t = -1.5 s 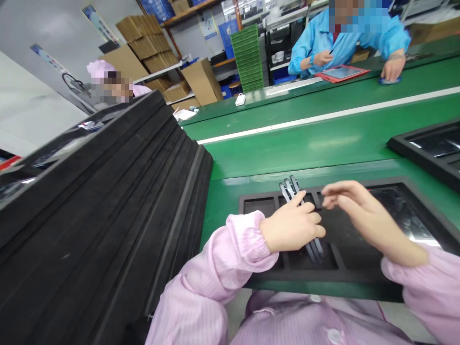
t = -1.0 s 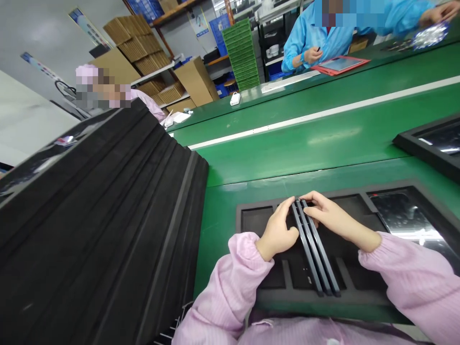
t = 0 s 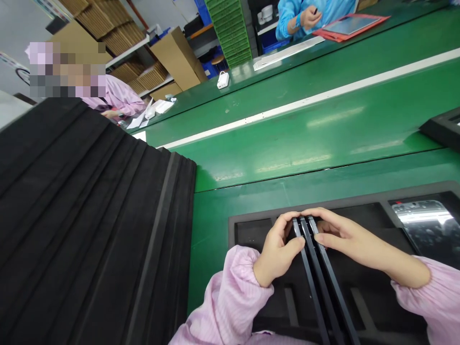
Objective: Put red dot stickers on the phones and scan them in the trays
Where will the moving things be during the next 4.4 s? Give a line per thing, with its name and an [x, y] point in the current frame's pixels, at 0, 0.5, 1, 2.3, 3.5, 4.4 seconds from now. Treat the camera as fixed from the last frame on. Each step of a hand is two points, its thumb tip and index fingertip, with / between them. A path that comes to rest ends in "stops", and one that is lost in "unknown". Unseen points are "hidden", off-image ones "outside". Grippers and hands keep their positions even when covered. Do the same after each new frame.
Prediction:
black phone with barcode label: [334, 282] [336, 284] [337, 287] [347, 288] hidden outside
black phone with barcode label: [325, 283] [327, 285] [326, 284] [334, 275] hidden outside
black phone with barcode label: [312, 284] [313, 286] [314, 285] [326, 277] hidden hidden
left hand: [306, 240]/[299, 216] [310, 252]/[301, 216] [311, 256]/[302, 214] [343, 313]/[323, 298] outside [313, 337]/[305, 301]
right hand: [312, 234]/[298, 217] [308, 235]/[299, 217] [312, 247]/[298, 215] [308, 244]/[314, 196] unknown

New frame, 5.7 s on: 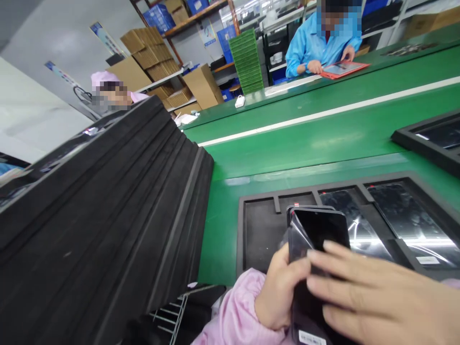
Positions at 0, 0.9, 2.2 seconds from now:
black phone with barcode label: [321, 273] [328, 218] hidden
black phone with barcode label: hidden [263, 247] [303, 264]
left hand: [315, 260]/[318, 250] [258, 239]/[255, 232] [287, 241]/[298, 243]
right hand: [355, 294]/[328, 290] [324, 195]/[324, 188] [325, 272]/[312, 272]

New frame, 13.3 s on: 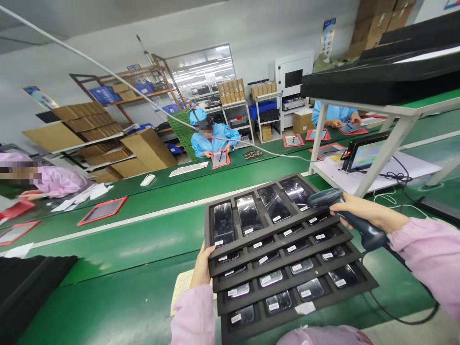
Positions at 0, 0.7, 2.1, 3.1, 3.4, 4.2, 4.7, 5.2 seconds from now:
handheld barcode scanner: [347, 215] [323, 228] [254, 262] [240, 288] [240, 290] [284, 271] [311, 257] [325, 252]
right hand: [327, 210]/[331, 204] [303, 222]/[307, 215] [238, 246]/[244, 242] [226, 267]/[231, 263] [228, 272]/[233, 268] [265, 257]/[272, 251] [291, 245]/[298, 239] [306, 241]/[312, 234]

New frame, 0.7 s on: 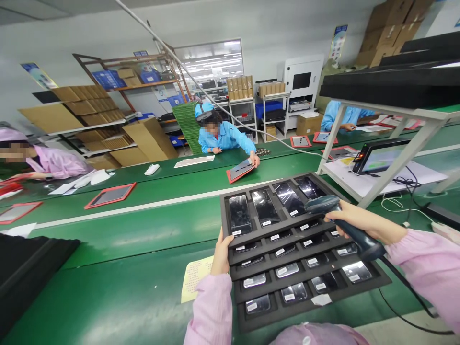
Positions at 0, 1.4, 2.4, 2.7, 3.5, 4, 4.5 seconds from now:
handheld barcode scanner: [345, 222] [279, 250] [265, 274] [265, 276] [310, 259] [334, 249] [348, 244]
right hand: [324, 216]/[328, 210] [262, 234]/[267, 231] [250, 254]/[254, 251] [251, 259]/[256, 255] [288, 246]/[295, 241] [312, 236]/[319, 232] [327, 233]/[333, 228]

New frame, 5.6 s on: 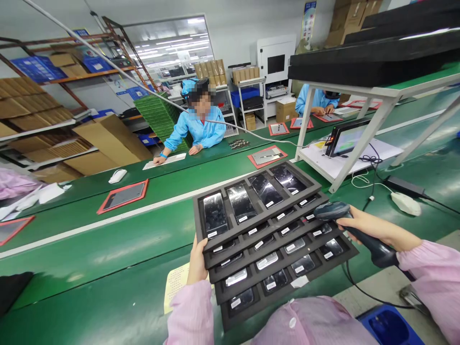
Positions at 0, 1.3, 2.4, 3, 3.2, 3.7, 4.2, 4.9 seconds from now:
handheld barcode scanner: [354, 229] [332, 248] [282, 284] [261, 294] [259, 317] [259, 320] [301, 295] [333, 277]
right hand: [333, 221]/[339, 215] [311, 241]/[314, 231] [263, 275]/[267, 257] [241, 287]/[250, 267] [239, 300]/[250, 288] [241, 304]/[250, 292] [280, 282]/[284, 266] [312, 265]/[314, 251]

